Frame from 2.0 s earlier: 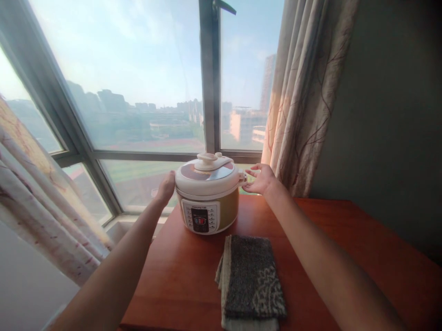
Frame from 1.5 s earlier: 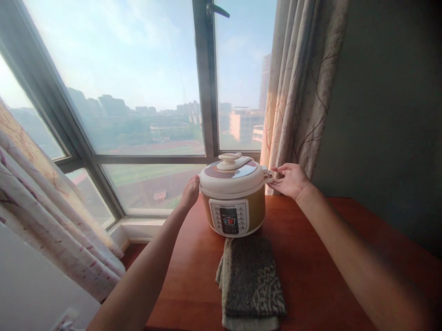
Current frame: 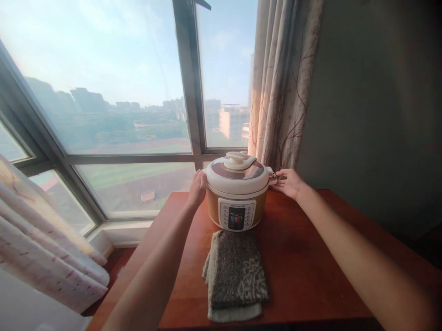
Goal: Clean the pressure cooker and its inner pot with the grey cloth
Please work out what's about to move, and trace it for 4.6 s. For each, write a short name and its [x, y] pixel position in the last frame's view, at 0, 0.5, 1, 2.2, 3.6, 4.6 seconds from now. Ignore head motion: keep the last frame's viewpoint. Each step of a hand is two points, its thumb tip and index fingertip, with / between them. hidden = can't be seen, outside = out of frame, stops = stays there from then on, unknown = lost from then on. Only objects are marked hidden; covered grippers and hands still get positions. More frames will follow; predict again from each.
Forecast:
grey cloth: [235, 273] [235, 273] [235, 273] [235, 273] hidden [288, 167]
left hand: [205, 174]/[210, 171] [204, 178]/[209, 172] [202, 182]/[205, 175] [201, 196]/[197, 186] [208, 225]/[209, 222] [199, 208]/[201, 201]
right hand: [276, 176]/[277, 174] [272, 178]/[271, 178] [273, 180]/[271, 180] [265, 216]/[268, 206] unknown

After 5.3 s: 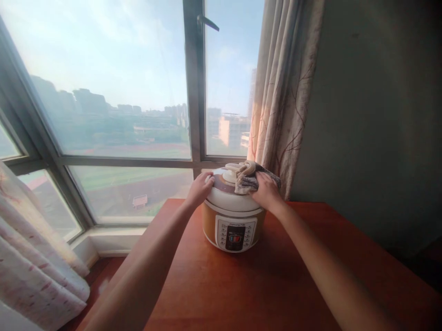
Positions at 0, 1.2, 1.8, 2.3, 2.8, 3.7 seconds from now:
grey cloth: [253, 177] hidden [261, 185] [257, 184] [259, 176] [245, 208]

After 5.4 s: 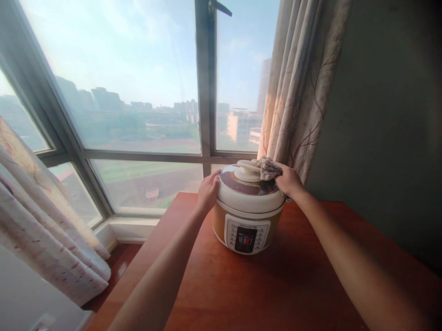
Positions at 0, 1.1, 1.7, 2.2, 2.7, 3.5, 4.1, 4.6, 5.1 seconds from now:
grey cloth: [270, 169] [273, 184] [269, 184] [266, 203] [280, 169] [273, 176] [260, 156] [241, 155] [257, 157]
right hand: [274, 174]/[267, 164] [279, 193]/[266, 173] [272, 198]/[258, 177] [268, 221]/[257, 197] [277, 173]/[274, 172] [276, 183]/[271, 171] [258, 159]/[258, 158] [239, 157]/[236, 157] [258, 160]/[253, 156]

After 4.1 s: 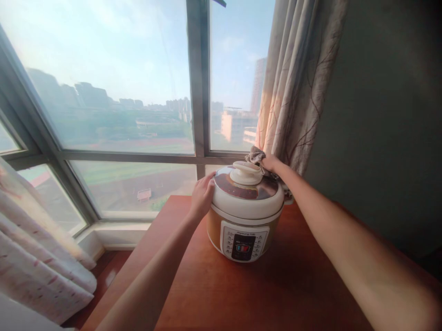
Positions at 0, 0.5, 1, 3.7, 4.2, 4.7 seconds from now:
grey cloth: [257, 157] [238, 156] [255, 158] hidden [228, 158] [264, 162]
right hand: [255, 160]/[255, 159] [235, 158]/[232, 158] [255, 161]/[249, 157] unknown

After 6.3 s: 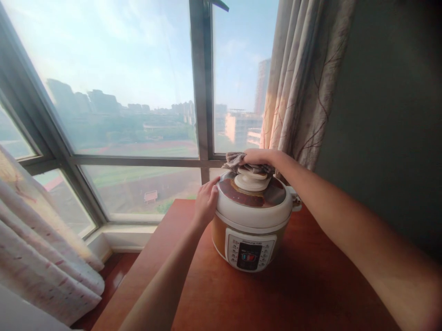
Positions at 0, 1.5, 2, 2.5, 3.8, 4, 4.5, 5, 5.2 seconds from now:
grey cloth: [242, 163] [276, 183] [278, 189] [280, 195] [207, 197] [201, 210] [218, 179] [245, 213] [237, 206]
left hand: [215, 185]/[221, 178] [216, 185]/[221, 177] [215, 185]/[221, 178] [214, 185]/[220, 178] [182, 216]/[199, 197] [155, 215]/[187, 193] [220, 198]/[219, 182] [256, 255]/[269, 220] [246, 233]/[249, 202]
right hand: [239, 166]/[239, 165] [268, 180]/[263, 175] unknown

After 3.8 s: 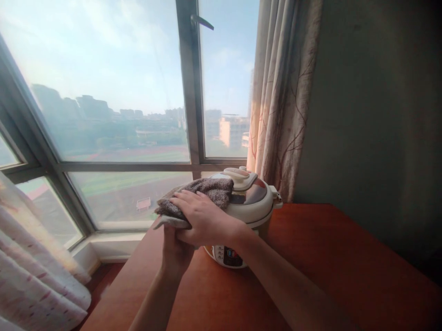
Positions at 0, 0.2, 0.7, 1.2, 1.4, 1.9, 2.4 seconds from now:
grey cloth: [193, 198] [186, 209] [204, 181] [229, 211] [222, 206] [211, 175] [206, 173]
left hand: [169, 216]/[187, 199] [142, 214]/[174, 195] [206, 199]/[206, 184] [238, 250]/[250, 217] [231, 231]/[233, 201] [217, 182]/[217, 172] [210, 177]/[211, 175]
right hand: [172, 234]/[166, 202] [184, 238]/[172, 194] [230, 164]/[230, 165] [231, 167]/[228, 172] [234, 167]/[229, 170] [238, 165]/[233, 165] [237, 166]/[232, 166]

